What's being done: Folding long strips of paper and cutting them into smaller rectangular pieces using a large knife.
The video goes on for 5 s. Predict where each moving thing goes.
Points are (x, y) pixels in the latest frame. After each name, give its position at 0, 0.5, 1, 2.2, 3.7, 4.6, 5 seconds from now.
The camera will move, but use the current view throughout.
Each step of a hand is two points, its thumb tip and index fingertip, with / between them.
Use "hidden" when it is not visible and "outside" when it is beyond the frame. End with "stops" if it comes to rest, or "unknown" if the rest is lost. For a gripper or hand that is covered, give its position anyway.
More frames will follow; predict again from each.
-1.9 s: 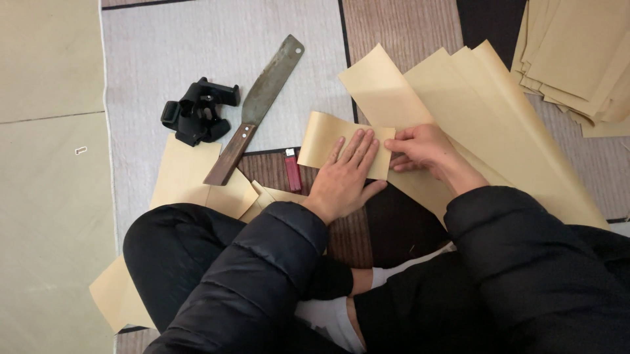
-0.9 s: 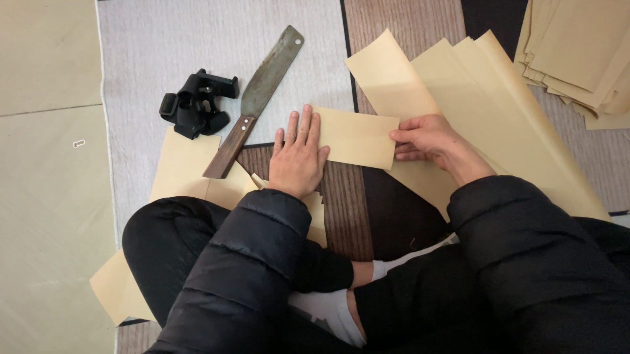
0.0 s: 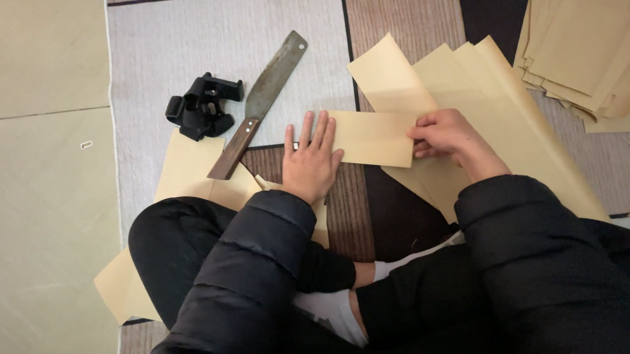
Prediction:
large knife with wooden handle: (260, 102) (260, 102) (260, 102) (260, 102) (260, 102) (260, 102) (268, 113)
red lighter: (296, 148) (296, 148) (296, 148) (345, 78) (299, 182) (289, 200) (289, 200)
folded tan paper piece: (364, 139) (371, 142) (369, 138) (372, 138) (370, 165) (379, 187) (389, 160)
left hand: (340, 151)/(331, 120) (350, 152)/(338, 122) (344, 155)/(336, 125) (326, 117)/(328, 106) (306, 176)/(291, 145) (327, 164)/(324, 173) (273, 143)/(255, 126)
right hand: (409, 132)/(417, 130) (424, 134)/(427, 138) (345, 153)/(343, 134) (337, 168)/(338, 142) (370, 165)/(377, 140) (382, 193)/(393, 192) (399, 166)/(393, 172)

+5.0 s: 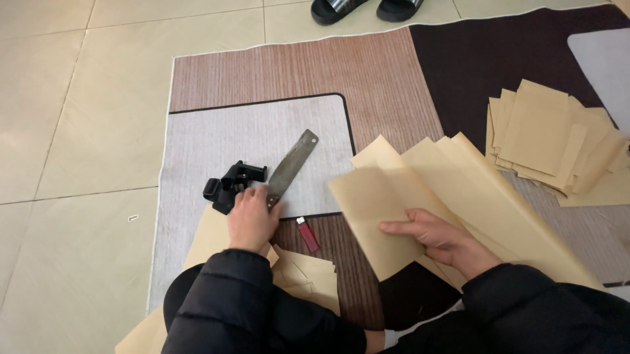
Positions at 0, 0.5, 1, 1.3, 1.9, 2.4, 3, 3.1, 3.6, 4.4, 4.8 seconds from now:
large knife with wooden handle: (280, 185) (279, 182) (321, 179) (303, 178) (313, 170) (315, 170) (310, 180) (313, 187) stops
folded tan paper piece: (379, 222) (396, 203) (362, 222) (347, 219) (363, 239) (370, 238) (437, 183) (441, 181) (443, 177) (441, 178) (427, 183)
left hand: (282, 208)/(268, 195) (273, 212)/(256, 185) (349, 220)/(340, 227) (332, 216)/(325, 226) (339, 218)/(322, 232) (340, 216)/(326, 230) (294, 211)/(279, 196) (294, 213)/(282, 200) (295, 216)/(284, 201) (294, 213)/(282, 199) (298, 215)/(287, 199)
right hand: (387, 227)/(383, 233) (409, 209)/(395, 213) (376, 240)/(369, 228) (354, 249)/(359, 213) (380, 233)/(386, 231) (373, 236)/(378, 239) (448, 179)/(443, 182) (451, 177)/(446, 180) (456, 174)/(450, 178) (448, 175)/(448, 183) (434, 180)/(433, 185)

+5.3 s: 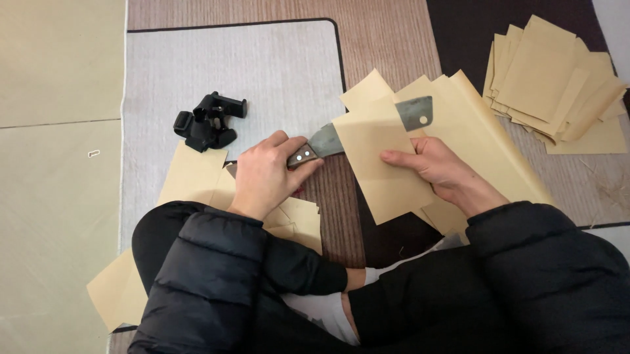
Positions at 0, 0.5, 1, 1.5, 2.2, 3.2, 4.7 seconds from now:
large knife with wooden handle: (332, 140) (329, 135) (329, 134) (333, 140) (332, 137) (330, 141) (319, 137)
folded tan paper piece: (384, 161) (395, 151) (401, 149) (385, 159) (393, 153) (381, 166) (385, 171)
left hand: (316, 164)/(303, 144) (310, 162)/(298, 140) (309, 161)/(297, 141) (315, 164)/(304, 143) (314, 163)/(302, 142) (318, 164)/(308, 142) (297, 160)/(286, 139)
right hand: (388, 158)/(390, 161) (401, 148)/(403, 152) (405, 146)/(409, 150) (393, 155)/(396, 162) (401, 149)/(405, 154) (387, 161)/(393, 165) (391, 167)/(395, 169)

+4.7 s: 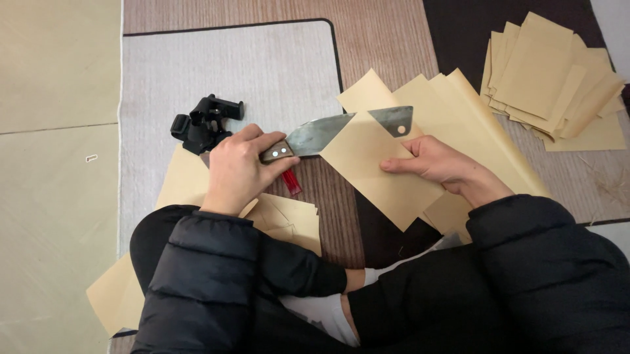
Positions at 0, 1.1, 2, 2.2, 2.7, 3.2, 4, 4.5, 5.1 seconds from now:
large knife with wooden handle: (313, 138) (257, 120) stops
folded tan paper piece: (380, 170) (365, 158) (525, 69) (573, 77) (552, 82) stops
long tan paper strip: (370, 93) (370, 93) (370, 93) (370, 93) (370, 93) (420, 156) (368, 154) (309, 111) (295, 110)
stack of long tan paper strips: (468, 146) (468, 146) (468, 146) (468, 146) (468, 146) (468, 146) (468, 146) (466, 161) (467, 155)
left hand: (292, 161)/(280, 140) (342, 170)/(334, 163) (312, 157)/(314, 154) (314, 156)/(315, 154) (317, 159)/(317, 155) (304, 189)/(305, 163) (339, 164)/(328, 151) (279, 123)/(281, 124) (269, 126)/(274, 131)
right hand: (386, 166)/(390, 168) (368, 155)/(370, 152) (528, 105)/(527, 107) (572, 110)/(570, 109) (552, 99)/(575, 88) (399, 155)/(415, 127) (387, 152)/(389, 162) (404, 183)/(408, 157) (464, 130)/(499, 94)

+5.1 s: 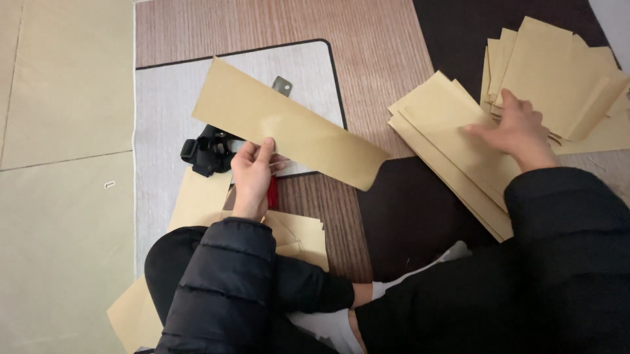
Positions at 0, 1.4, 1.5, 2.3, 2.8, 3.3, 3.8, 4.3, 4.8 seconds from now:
long tan paper strip: (287, 126) (289, 131) (278, 129) (310, 163) (353, 164) stops
stack of long tan paper strips: (472, 157) (489, 153) stops
left hand: (268, 142)/(274, 145) (267, 141)/(266, 135) (257, 142)/(256, 136) (278, 147)/(269, 124) (348, 186)/(360, 164) (351, 191)/(356, 166) (331, 172)/(329, 145) (323, 177)/(317, 147) (326, 178)/(316, 148)
right hand: (467, 132)/(502, 93) (368, 161)/(380, 132) (374, 159)/(382, 146) (387, 164)/(390, 169) (390, 162)/(393, 164) (384, 162)/(393, 165) (387, 158)/(391, 164) stops

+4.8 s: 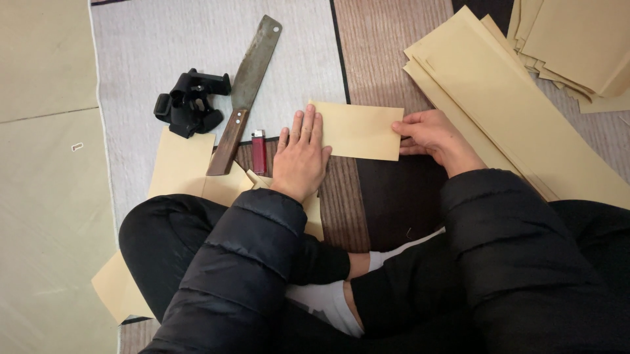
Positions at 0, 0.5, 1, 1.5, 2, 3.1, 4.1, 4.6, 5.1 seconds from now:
red lighter: (259, 152) (259, 152) (259, 152) (259, 152) hidden (321, 111) (315, 138) (297, 158) (291, 160)
long tan paper strip: (355, 131) (356, 130) (368, 133) (370, 135) (368, 135) (369, 131) (368, 135) (368, 138) (359, 148)
left hand: (327, 148)/(317, 115) (328, 147)/(317, 115) (343, 152)/(331, 120) (349, 158)/(333, 124) (282, 150)/(263, 135) (317, 117)/(319, 108) (314, 145)/(310, 136) (304, 169)/(290, 150) (312, 156)/(289, 130)
right hand: (394, 124)/(398, 128) (395, 122)/(398, 126) (407, 126)/(418, 126) (348, 143)/(343, 120) (340, 149)/(337, 126) (339, 153)/(336, 132) (339, 158)/(336, 135) (357, 138)/(357, 110) (373, 147)/(376, 136)

